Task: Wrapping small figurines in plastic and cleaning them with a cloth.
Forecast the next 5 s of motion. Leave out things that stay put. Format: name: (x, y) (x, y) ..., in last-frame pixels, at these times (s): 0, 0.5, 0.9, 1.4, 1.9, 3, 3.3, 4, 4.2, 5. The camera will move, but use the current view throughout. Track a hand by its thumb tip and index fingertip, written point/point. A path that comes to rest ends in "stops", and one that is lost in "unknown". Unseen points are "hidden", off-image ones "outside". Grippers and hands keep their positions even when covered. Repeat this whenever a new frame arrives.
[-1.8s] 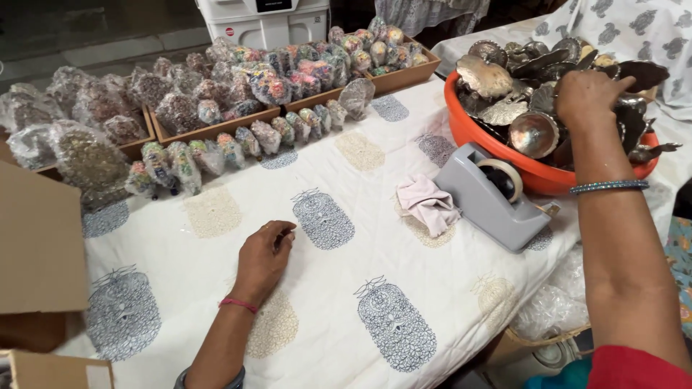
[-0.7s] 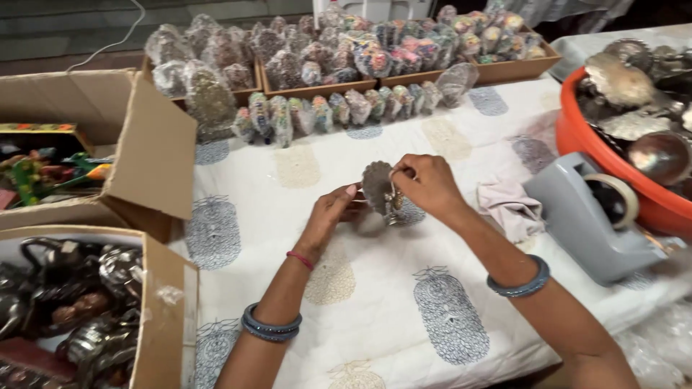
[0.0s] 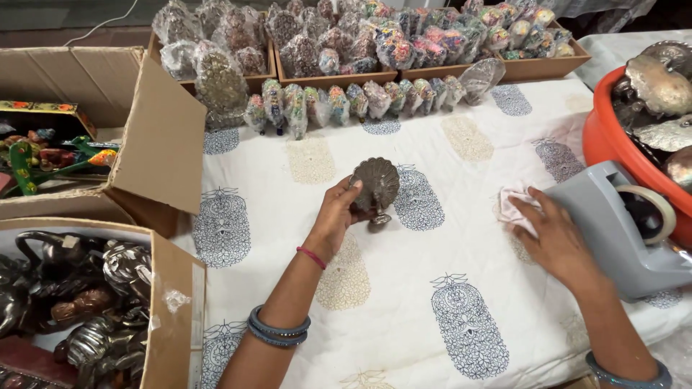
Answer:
dark metal peacock figurine: (374, 188) (356, 180) (343, 183) (336, 181) (353, 186) (359, 177) (359, 199) (347, 181) (343, 184) (348, 209)
pale pink cloth: (517, 209) (397, 141) (369, 165) (373, 187) (372, 179) (352, 211) (372, 170) (373, 167) (363, 184) (354, 185)
left hand: (361, 181)/(372, 179) (335, 170)/(348, 164) (329, 167)/(341, 164) (310, 165)/(325, 159) (342, 165)/(354, 147) (342, 164)/(356, 150) (351, 168)/(369, 162) (327, 162)/(347, 152) (323, 163)/(343, 152) (337, 163)/(358, 145)
right hand: (507, 233)/(514, 200) (400, 163)/(400, 139) (381, 196)/(359, 180) (395, 192)/(377, 189) (373, 199)/(363, 164) (365, 230)/(355, 220) (391, 189)/(367, 171) (387, 195)/(370, 172) (379, 210)/(360, 188) (366, 213)/(354, 178)

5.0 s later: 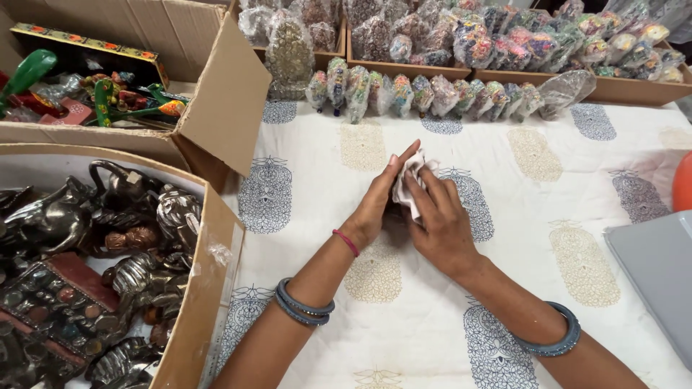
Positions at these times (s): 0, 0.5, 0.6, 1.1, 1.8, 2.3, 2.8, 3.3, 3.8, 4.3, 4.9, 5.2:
dark metal peacock figurine: (396, 205) (409, 172) (403, 180) (398, 176) (401, 187) (393, 183) (402, 174) (398, 192) (396, 187) (395, 177) (394, 175) (394, 195)
pale pink cloth: (409, 182) (410, 203) (432, 183) (407, 212) (425, 177) (409, 212) (396, 203) (436, 167) (420, 191) (407, 188) (411, 196) (403, 188)
left hand: (396, 156)/(420, 142) (401, 161)/(420, 160) (399, 160)/(418, 151) (380, 152)/(410, 140) (389, 151)/(422, 151) (376, 153)/(408, 148) (384, 152)/(419, 147) (392, 157)/(423, 165) (387, 152)/(418, 154) (385, 155)/(403, 145) (386, 152)/(410, 145) (389, 154)/(418, 147)
right hand: (413, 214)/(410, 175) (421, 218)/(413, 217) (450, 201)/(438, 188) (414, 231)/(402, 228) (428, 206)/(419, 185) (417, 232)/(404, 220) (398, 240)/(393, 200) (446, 198)/(428, 170) (422, 216)/(410, 190) (412, 221)/(404, 187) (418, 224)/(405, 197) (404, 230)/(402, 185)

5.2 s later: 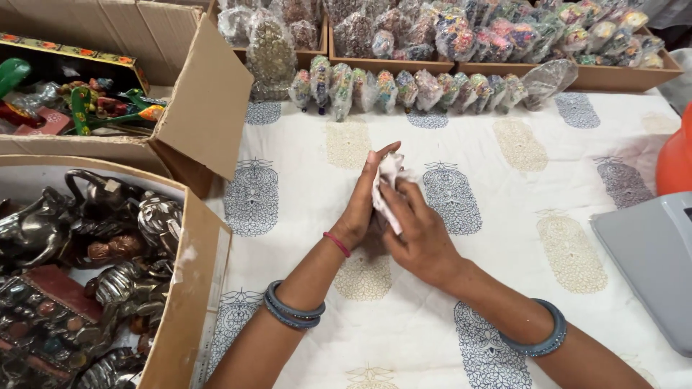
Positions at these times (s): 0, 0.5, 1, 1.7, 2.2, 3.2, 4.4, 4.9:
dark metal peacock figurine: (378, 194) (393, 189) (377, 190) (377, 176) (376, 181) (381, 189) (384, 188) (394, 176)
pale pink cloth: (387, 187) (439, 161) (408, 176) (385, 194) (397, 190) (411, 178) (416, 208) (414, 199)
left hand: (371, 154)/(402, 145) (386, 158)/(411, 157) (371, 156)/(397, 157) (364, 154)/(375, 135) (358, 150)/(382, 138) (380, 159)/(400, 166) (374, 152)/(385, 166) (387, 167)/(390, 170)
right hand: (390, 229)/(386, 184) (444, 187)/(427, 159) (418, 200)/(402, 184) (393, 223)/(373, 212) (408, 216)/(397, 196) (420, 199)/(400, 174) (403, 194)/(403, 185) (407, 196)/(412, 182)

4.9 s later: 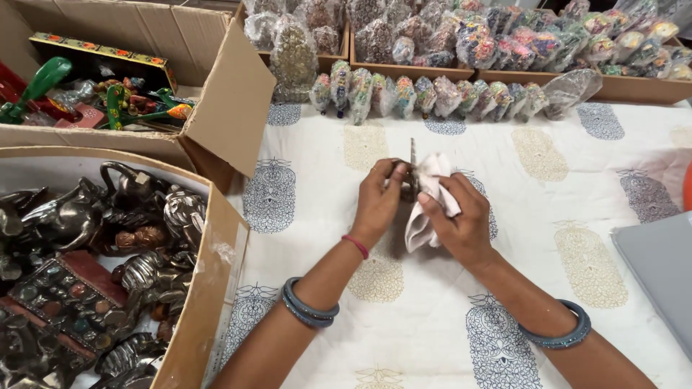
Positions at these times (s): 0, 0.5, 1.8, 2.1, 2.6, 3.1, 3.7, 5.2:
dark metal peacock figurine: (411, 177) (402, 197) (402, 192) (386, 176) (388, 178) (391, 218) (392, 181) (387, 179)
pale pink cloth: (430, 201) (426, 190) (439, 185) (409, 197) (410, 199) (412, 190) (423, 186) (419, 188)
left hand: (404, 169)/(406, 172) (408, 181)/(422, 174) (410, 183)/(419, 177) (386, 169)/(391, 161) (391, 169)/(397, 163) (415, 186)/(420, 187) (394, 174)/(400, 168) (385, 167)/(395, 161)
right hand: (423, 198)/(429, 184) (423, 200)/(419, 170) (439, 193)/(431, 166) (410, 222)/(399, 198) (413, 226)/(396, 201) (413, 214)/(392, 200) (418, 214)/(410, 182) (416, 212)/(406, 189)

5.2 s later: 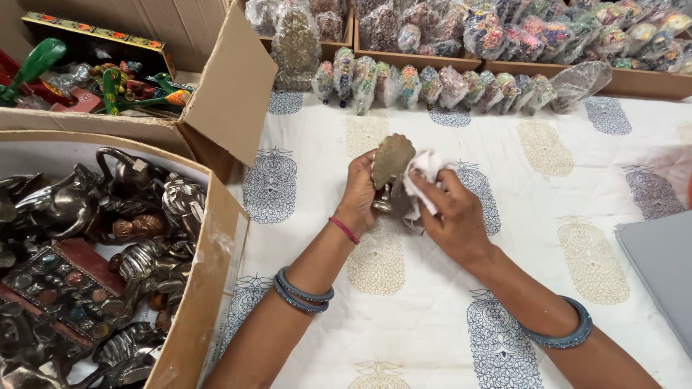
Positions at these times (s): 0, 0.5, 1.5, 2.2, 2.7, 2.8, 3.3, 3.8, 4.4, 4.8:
dark metal peacock figurine: (390, 169) (409, 165) (411, 184) (399, 174) (406, 191) (421, 159) (420, 182) (412, 176) (407, 169) (401, 160)
pale pink cloth: (423, 178) (441, 171) (441, 154) (424, 187) (425, 171) (417, 183) (468, 145) (448, 158) (430, 199) (427, 179)
left hand: (388, 156)/(399, 151) (395, 152)/(408, 151) (403, 159)/(409, 170) (385, 150)/(393, 150) (404, 152)/(428, 147) (404, 150)/(427, 147) (412, 159)/(423, 160) (406, 154)/(420, 151) (397, 147)/(413, 138) (390, 145)/(399, 126)
right hand: (419, 203)/(409, 179) (414, 193)/(433, 162) (440, 192)/(432, 154) (436, 207)/(421, 201) (425, 214)/(422, 175) (418, 218)/(407, 193) (475, 171)/(453, 146) (454, 187)/(435, 156) (431, 203)/(419, 180) (427, 203)/(414, 174)

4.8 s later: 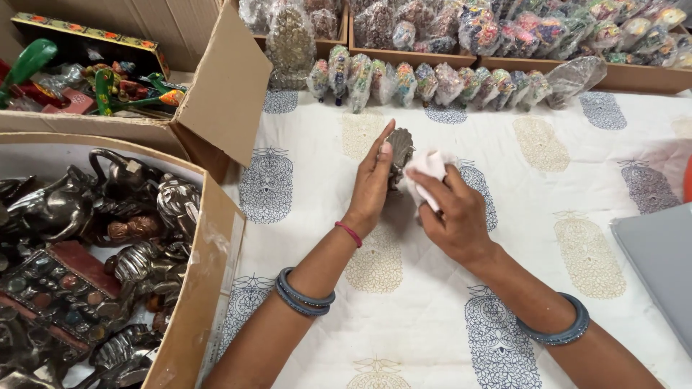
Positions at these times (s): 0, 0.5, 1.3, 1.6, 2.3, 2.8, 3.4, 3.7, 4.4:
dark metal peacock figurine: (399, 158) (410, 156) (400, 188) (405, 181) (397, 174) (400, 166) (389, 181) (395, 156) (391, 180)
pale pink cloth: (425, 176) (423, 179) (434, 155) (443, 152) (419, 189) (418, 207) (408, 171) (401, 191) (413, 176)
left hand: (387, 142)/(396, 123) (398, 149)/(408, 127) (398, 145)/(433, 151) (399, 145)/(429, 142) (376, 137)/(407, 128) (382, 139)/(413, 128) (383, 141)/(410, 120) (381, 142)/(410, 124) (388, 144)/(402, 125)
right hand: (425, 201)/(412, 171) (415, 210)/(405, 191) (441, 192)/(413, 163) (436, 192)/(426, 150) (427, 209)/(410, 190) (438, 205)/(424, 175) (392, 217)/(398, 166) (404, 232)/(392, 195) (420, 206)/(418, 174)

